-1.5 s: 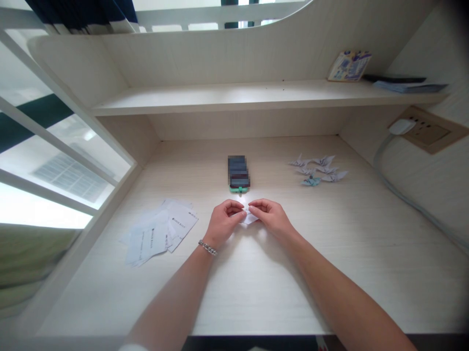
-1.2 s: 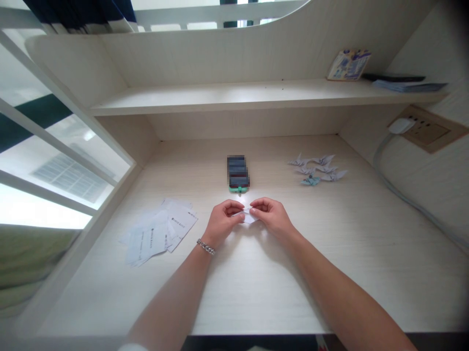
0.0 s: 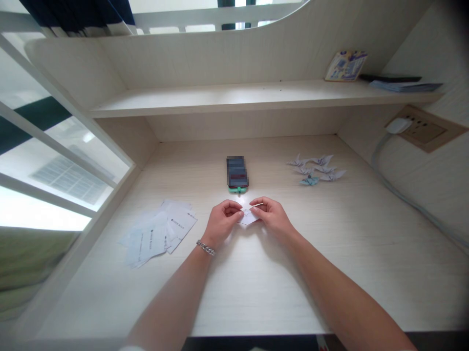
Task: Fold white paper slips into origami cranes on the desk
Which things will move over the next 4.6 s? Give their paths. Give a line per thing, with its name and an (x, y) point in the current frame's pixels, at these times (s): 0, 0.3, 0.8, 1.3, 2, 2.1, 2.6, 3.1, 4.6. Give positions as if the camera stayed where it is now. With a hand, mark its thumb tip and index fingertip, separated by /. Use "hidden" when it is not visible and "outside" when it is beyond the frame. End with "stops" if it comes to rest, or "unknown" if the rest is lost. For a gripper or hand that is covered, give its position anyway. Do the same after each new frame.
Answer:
right hand: (252, 209)/(250, 205) (248, 214)/(250, 208) (248, 217)/(247, 210) (253, 219)/(248, 214) (250, 218)/(249, 210) (251, 218)/(252, 210) (254, 217)/(255, 209) (252, 216)/(250, 208) (248, 212)/(245, 211)

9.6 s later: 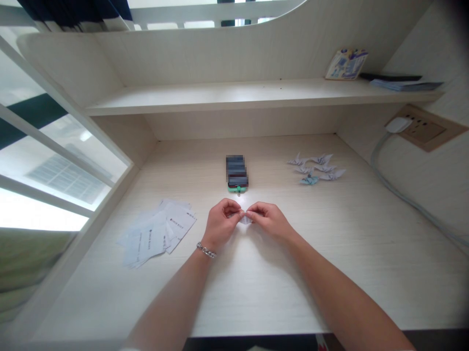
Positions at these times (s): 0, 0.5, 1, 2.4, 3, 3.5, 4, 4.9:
left hand: (245, 214)/(239, 209) (245, 213)/(245, 215) (244, 215)/(245, 218) (243, 223)/(250, 223) (242, 218)/(243, 221) (252, 219)/(248, 217) (247, 213)/(246, 211) (245, 213)/(244, 208)

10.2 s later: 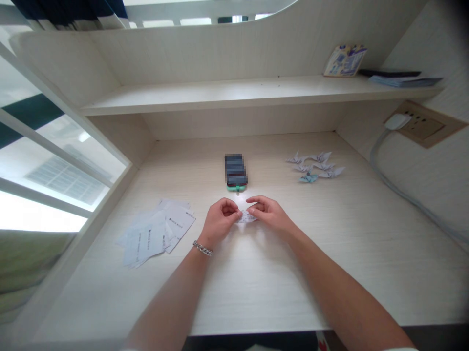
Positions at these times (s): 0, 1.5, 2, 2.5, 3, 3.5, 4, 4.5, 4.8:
left hand: (244, 214)/(238, 211) (245, 218)/(242, 215) (244, 216)/(243, 211) (241, 215)/(240, 211) (240, 211)/(237, 208) (244, 210)/(247, 206) (244, 212)/(244, 209) (245, 216)/(243, 213) (245, 216)/(245, 214)
right hand: (250, 212)/(246, 203) (249, 218)/(249, 211) (252, 215)/(252, 209) (254, 212)/(249, 207) (260, 201)/(255, 199) (247, 206)/(241, 203) (246, 211)/(242, 211) stops

